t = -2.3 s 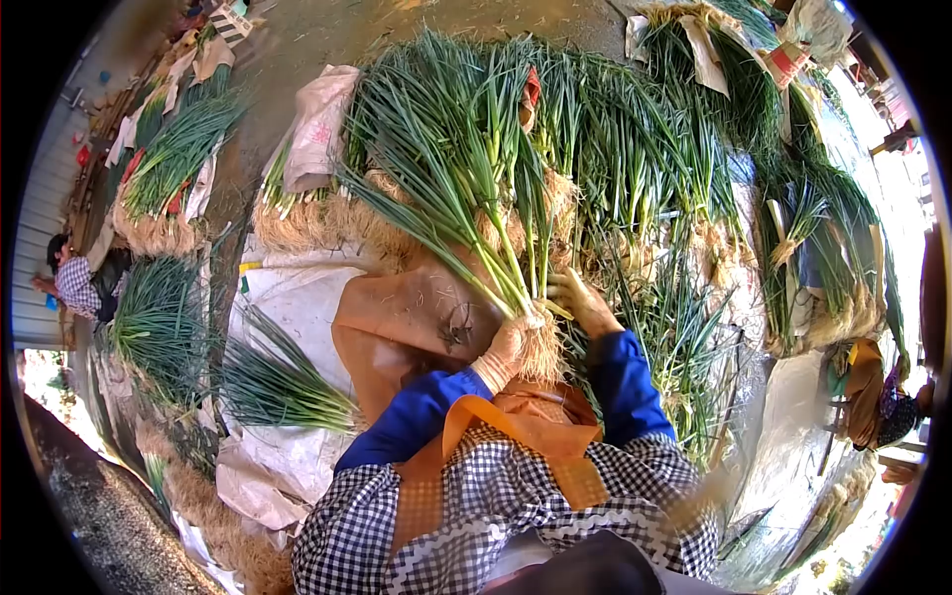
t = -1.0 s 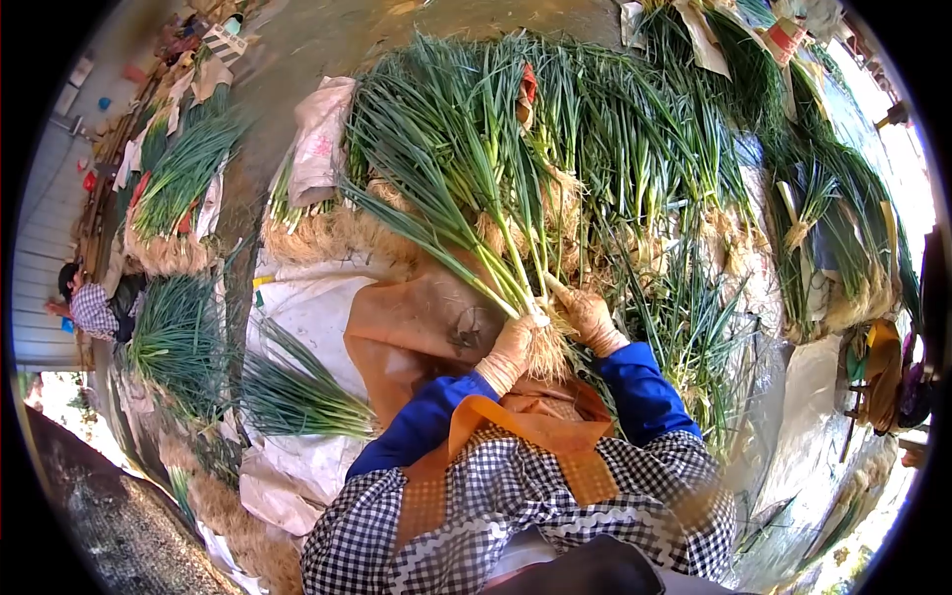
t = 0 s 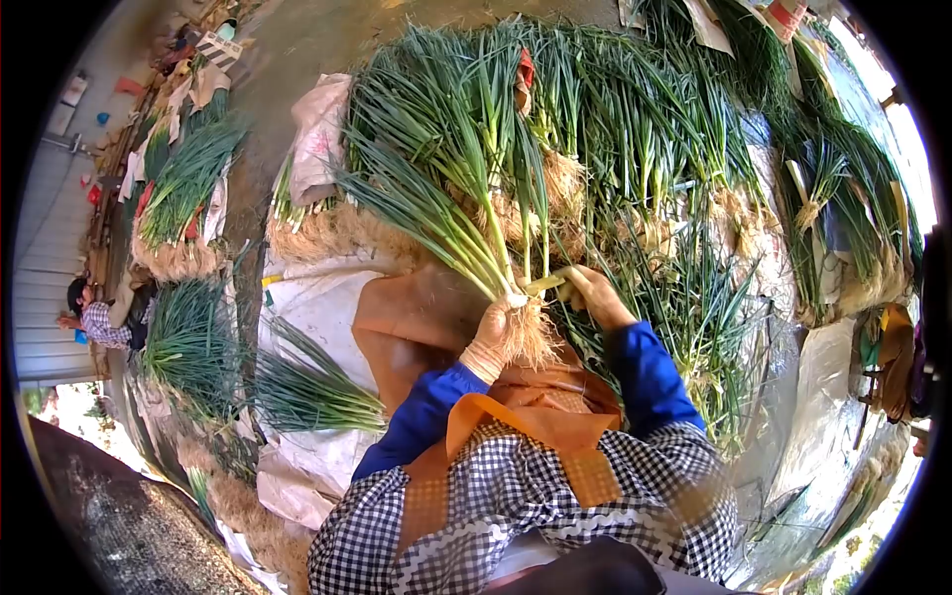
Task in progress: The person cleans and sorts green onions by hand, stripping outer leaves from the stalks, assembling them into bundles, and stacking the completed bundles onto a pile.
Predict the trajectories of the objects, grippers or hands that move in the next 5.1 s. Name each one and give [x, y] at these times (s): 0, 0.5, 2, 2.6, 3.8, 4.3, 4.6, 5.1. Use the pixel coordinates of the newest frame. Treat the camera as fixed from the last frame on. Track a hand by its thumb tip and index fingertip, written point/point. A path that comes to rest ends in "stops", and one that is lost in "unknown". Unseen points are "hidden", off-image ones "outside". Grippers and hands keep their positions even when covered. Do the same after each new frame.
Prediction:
large bunch of green onions: [473, 235] [462, 226] [428, 206] [469, 239] [468, 237] [468, 239] [470, 241] [466, 231]
single green onion: hidden hidden [570, 164] [543, 177] [545, 208] [548, 212] [546, 212] hidden
left hand: [518, 298]/[525, 278] [521, 305]/[530, 298] [493, 278]/[498, 260] [563, 315]/[562, 299] [528, 304]/[547, 292] [530, 304]/[547, 288] [543, 322]/[566, 300] [550, 326]/[566, 302]
right hand: [571, 277]/[562, 280] [522, 255]/[525, 254] [616, 214]/[613, 217] [540, 231]/[556, 235] [584, 260]/[571, 269] [596, 250]/[586, 262] [604, 259]/[596, 268] [598, 322]/[594, 320]

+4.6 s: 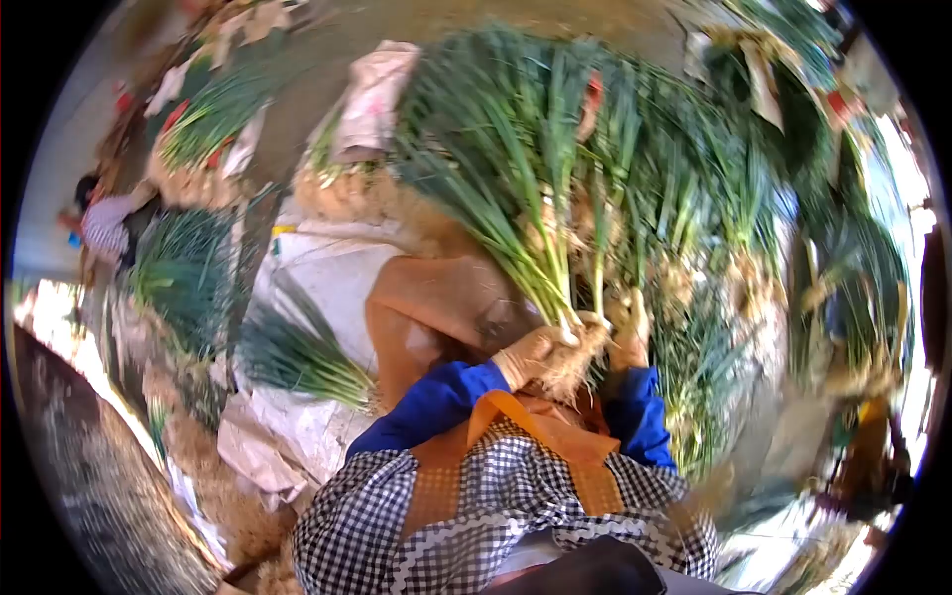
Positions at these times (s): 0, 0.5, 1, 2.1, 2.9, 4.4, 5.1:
large bunch of green onions: [521, 245] [516, 235] [500, 227] [503, 253] [503, 247] [501, 252] [506, 242]
left hand: [572, 340]/[596, 324] [575, 346]/[594, 326] [529, 316]/[547, 274] [578, 323]/[583, 315] [585, 328]/[588, 313] [564, 321]/[570, 308] [562, 323]/[574, 301]
right hand: [635, 294]/[626, 301] [613, 353]/[608, 350] [618, 354]/[626, 359] [601, 308]/[593, 299] [629, 287]/[637, 291] [652, 334]/[651, 343] [660, 293]/[655, 291]

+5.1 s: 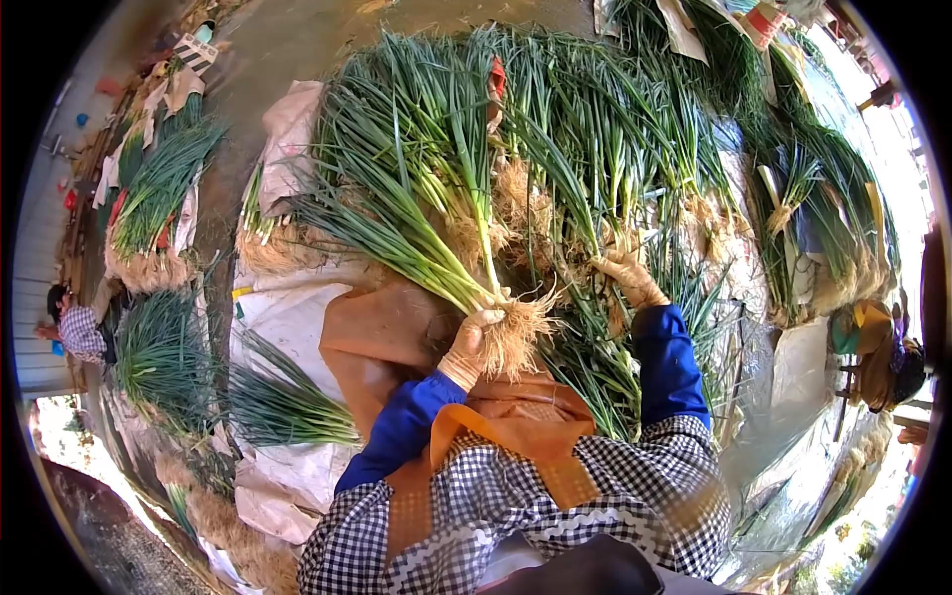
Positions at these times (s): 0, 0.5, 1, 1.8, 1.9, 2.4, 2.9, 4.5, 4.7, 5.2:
large bunch of green onions: [424, 253] [437, 264] [447, 272] [452, 274] [458, 279] [453, 276] [441, 269] [348, 345] [353, 337] [349, 326]
single green onion: [573, 201] [522, 227] hidden hidden hidden hidden hidden hidden hidden hidden
single green onion: hidden hidden hidden [563, 237] [537, 230] [577, 258] [536, 234] hidden hidden hidden
left hand: [499, 317]/[508, 292] [526, 328]/[531, 313] [529, 344]/[541, 327] [532, 344]/[551, 325] [538, 349]/[556, 333] [525, 334]/[537, 320] [504, 339]/[526, 323] [343, 464]/[364, 435] [348, 459]/[367, 434] [313, 452]/[338, 427]
right hand: [595, 260]/[591, 259] [560, 283]/[569, 301] [569, 298]/[564, 305] [560, 288]/[566, 293] [537, 271]/[542, 280] [598, 323]/[602, 335] [540, 298]/[532, 306] [433, 167]/[434, 179] [382, 234]/[385, 222] [497, 188]/[502, 189]

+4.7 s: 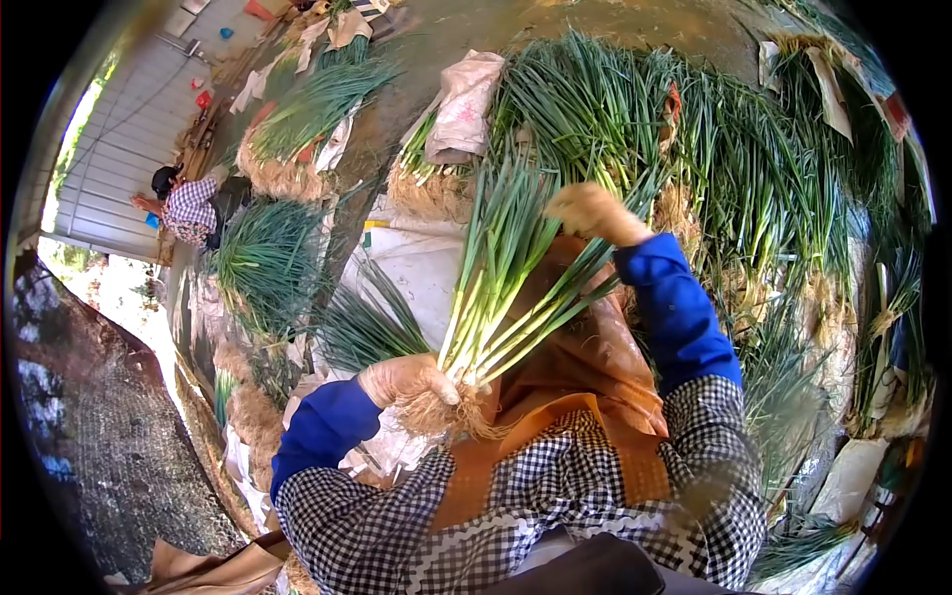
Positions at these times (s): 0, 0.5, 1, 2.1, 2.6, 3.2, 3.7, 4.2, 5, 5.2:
large bunch of green onions: [494, 295] [493, 283] [449, 251] [269, 261] [384, 340] [404, 358] [401, 358] [386, 352] [393, 354] [410, 350]
left hand: [455, 400]/[482, 384] [423, 382]/[457, 368] [371, 347]/[427, 332] [200, 305]/[231, 254] [436, 358]/[440, 348] [437, 419]/[434, 414] [455, 412]/[457, 412] [452, 382]/[453, 380] [452, 403]/[454, 405] [484, 399]/[484, 389]
right hand: [555, 209]/[559, 200] [668, 203]/[671, 206] [757, 348]/[762, 340] [491, 263]/[487, 246] [691, 271]/[690, 263] [686, 306]/[688, 299] [683, 309]/[686, 303] [422, 364]/[412, 358] [394, 346]/[402, 349] [483, 272]/[489, 281]

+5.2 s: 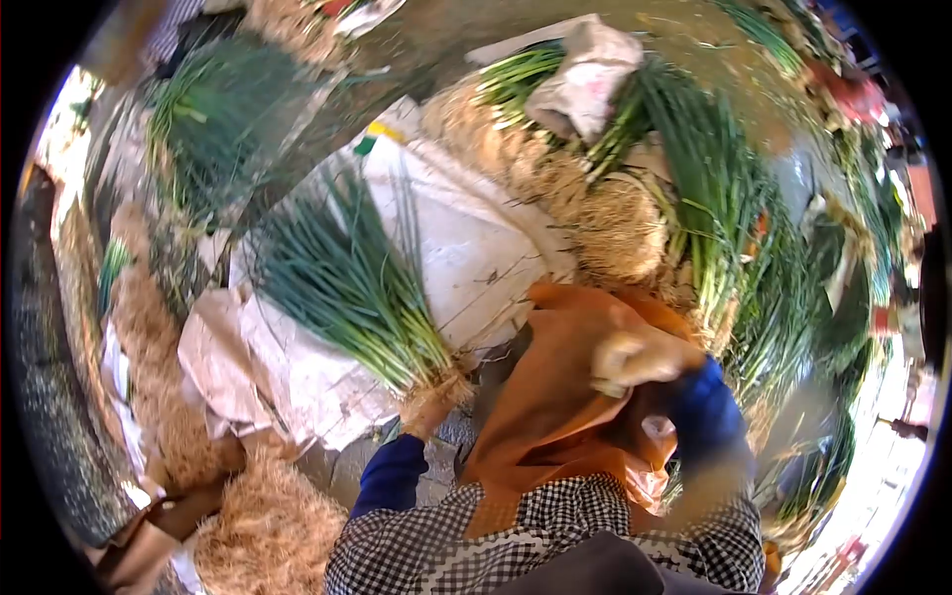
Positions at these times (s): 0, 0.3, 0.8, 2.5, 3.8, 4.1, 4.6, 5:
small bunch of green onions: hidden hidden hidden [744, 419] [776, 355] [741, 364] [720, 378] [725, 387]
clump of untrimmed green onions: [711, 208] [711, 208] [728, 222] [811, 464] stops
left hand: [447, 392]/[448, 380] [487, 349]/[488, 335] [617, 325]/[619, 312] [712, 451]/[708, 460] [736, 409]/[734, 407] [702, 429]/[699, 427] [683, 441]/[683, 435] [693, 435]/[693, 430]
right hand: [619, 383]/[609, 383] [695, 469]/[694, 468] [711, 296]/[736, 272] [731, 443]/[718, 434] [713, 433]/[708, 438] [729, 418]/[723, 414] [705, 417]/[702, 422] [700, 481]/[695, 487]

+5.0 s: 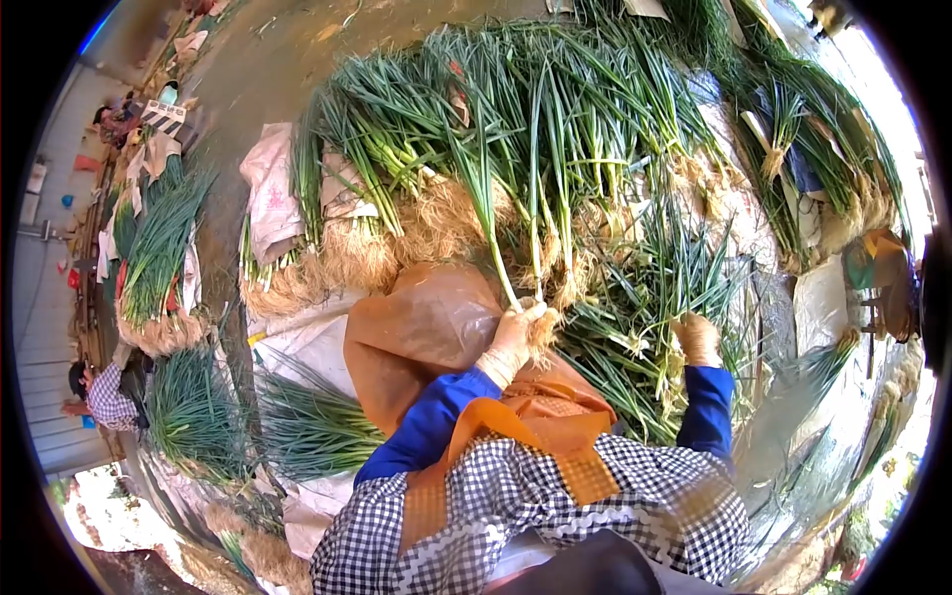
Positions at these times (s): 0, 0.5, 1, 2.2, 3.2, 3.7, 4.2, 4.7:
small bunch of green onions: [513, 238] [511, 239] [497, 226] [520, 236] [523, 239] [528, 244] [507, 217] [467, 229]
left hand: [541, 303]/[538, 299] [526, 303]/[529, 299] [524, 303]/[527, 298] [551, 311]/[547, 305] [552, 317]/[547, 303] [549, 314]/[547, 303] [517, 291]/[526, 283] [541, 300]/[543, 301]
right hand: [663, 306]/[675, 312] [555, 286]/[550, 296] [574, 247]/[589, 248] [545, 278]/[556, 275] [540, 286]/[542, 275] [552, 281]/[561, 288] [610, 291]/[627, 295] [571, 263]/[566, 265]

